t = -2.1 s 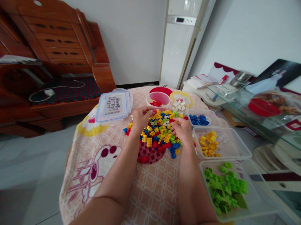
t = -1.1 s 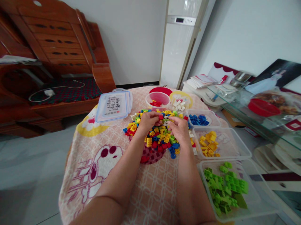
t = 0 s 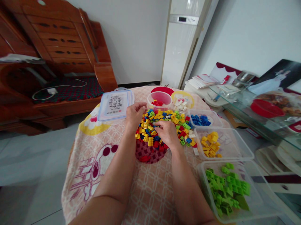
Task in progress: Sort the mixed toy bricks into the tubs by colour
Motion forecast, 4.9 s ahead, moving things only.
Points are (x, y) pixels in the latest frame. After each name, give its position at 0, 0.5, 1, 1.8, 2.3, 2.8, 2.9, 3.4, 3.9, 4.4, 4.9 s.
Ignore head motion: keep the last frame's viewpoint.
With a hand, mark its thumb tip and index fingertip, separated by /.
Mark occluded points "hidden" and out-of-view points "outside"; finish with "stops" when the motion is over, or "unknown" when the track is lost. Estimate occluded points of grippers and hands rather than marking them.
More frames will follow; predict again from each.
left hand: (145, 108)/(146, 105) (138, 107)/(139, 104) (143, 117)/(145, 116) (146, 121)/(148, 119) (146, 121)/(149, 119) (146, 121)/(149, 118) (146, 121)/(149, 118) (154, 122)/(159, 118) (148, 117)/(150, 116) stops
right hand: (156, 128)/(153, 125) (158, 128)/(157, 125) (159, 125)/(157, 124) (158, 131)/(155, 126) (159, 123)/(158, 125) (194, 119)/(200, 115) (194, 119)/(200, 115) (187, 119)/(187, 114) (164, 121)/(161, 121) (157, 129)/(152, 125) (159, 123)/(158, 123)

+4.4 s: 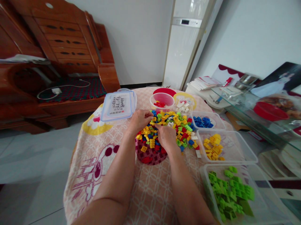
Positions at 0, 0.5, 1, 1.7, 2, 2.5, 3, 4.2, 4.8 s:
left hand: (152, 118)/(153, 118) (152, 118)/(153, 118) (147, 119)/(150, 120) (138, 124)/(144, 122) (144, 124)/(151, 123) (159, 127)/(165, 124) (160, 127)/(164, 124) (160, 125)/(164, 121) (162, 123)/(165, 119)
right hand: (159, 130)/(154, 126) (161, 124)/(160, 124) (197, 120)/(201, 118) (190, 120)/(189, 116) (188, 120)/(187, 116) (176, 122)/(173, 121) (169, 129)/(168, 129) (173, 121)/(170, 120) (164, 125)/(161, 123)

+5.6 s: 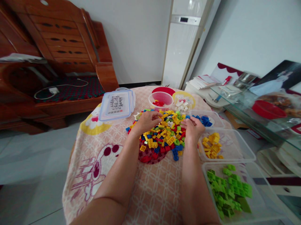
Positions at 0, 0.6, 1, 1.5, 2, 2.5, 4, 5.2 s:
pile of mixed toy bricks: (162, 133) (162, 133) (161, 126) (161, 126) (164, 131) (163, 132) stops
left hand: (161, 120)/(163, 119) (171, 128)/(174, 126) (182, 149)/(187, 144) (178, 140)/(180, 141) (166, 130)/(172, 132) (157, 123)/(163, 123) (157, 123)/(159, 122) (158, 124)/(159, 122)
right hand: (187, 119)/(188, 116) (194, 120)/(198, 115) (198, 119)/(202, 113) (198, 119)/(202, 113) (197, 119)/(198, 113) (188, 120)/(185, 118) (181, 125)/(180, 127) (175, 122)/(174, 122)

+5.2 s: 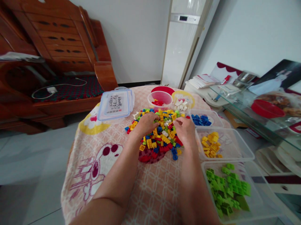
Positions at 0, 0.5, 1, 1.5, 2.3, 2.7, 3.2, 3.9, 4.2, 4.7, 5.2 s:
right hand: (174, 121)/(173, 122) (179, 126)/(180, 129) (175, 126)/(176, 128) (171, 125)/(171, 126) (170, 125)/(169, 125) (167, 124)/(166, 124) (170, 123)/(169, 124) (164, 126)/(164, 131) (160, 127)/(161, 131) (169, 124)/(169, 128) (182, 124)/(182, 126)

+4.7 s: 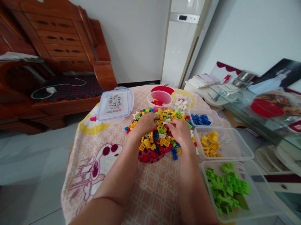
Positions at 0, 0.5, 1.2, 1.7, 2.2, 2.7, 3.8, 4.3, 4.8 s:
pile of mixed toy bricks: (160, 133) (160, 133) (160, 133) (160, 133) (160, 133) (160, 133) (161, 134) (159, 135) (153, 134)
right hand: (169, 124)/(169, 128) (182, 124)/(182, 125) (179, 126)/(180, 130) (179, 123)/(178, 126) (196, 131)/(192, 130) (184, 142)/(182, 133) (186, 149)/(188, 138) (178, 141)/(177, 131) (174, 123)/(172, 116)

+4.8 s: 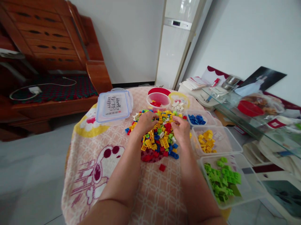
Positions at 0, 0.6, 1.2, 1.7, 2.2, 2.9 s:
pile of mixed toy bricks: (159, 134) (163, 127) stops
left hand: (156, 121)/(158, 119) (146, 158)/(150, 144) unknown
right hand: (173, 124)/(171, 117) (183, 122)/(180, 118) (184, 123)/(181, 118) (180, 120)/(176, 120) (173, 120)/(171, 122) (172, 121)/(171, 118)

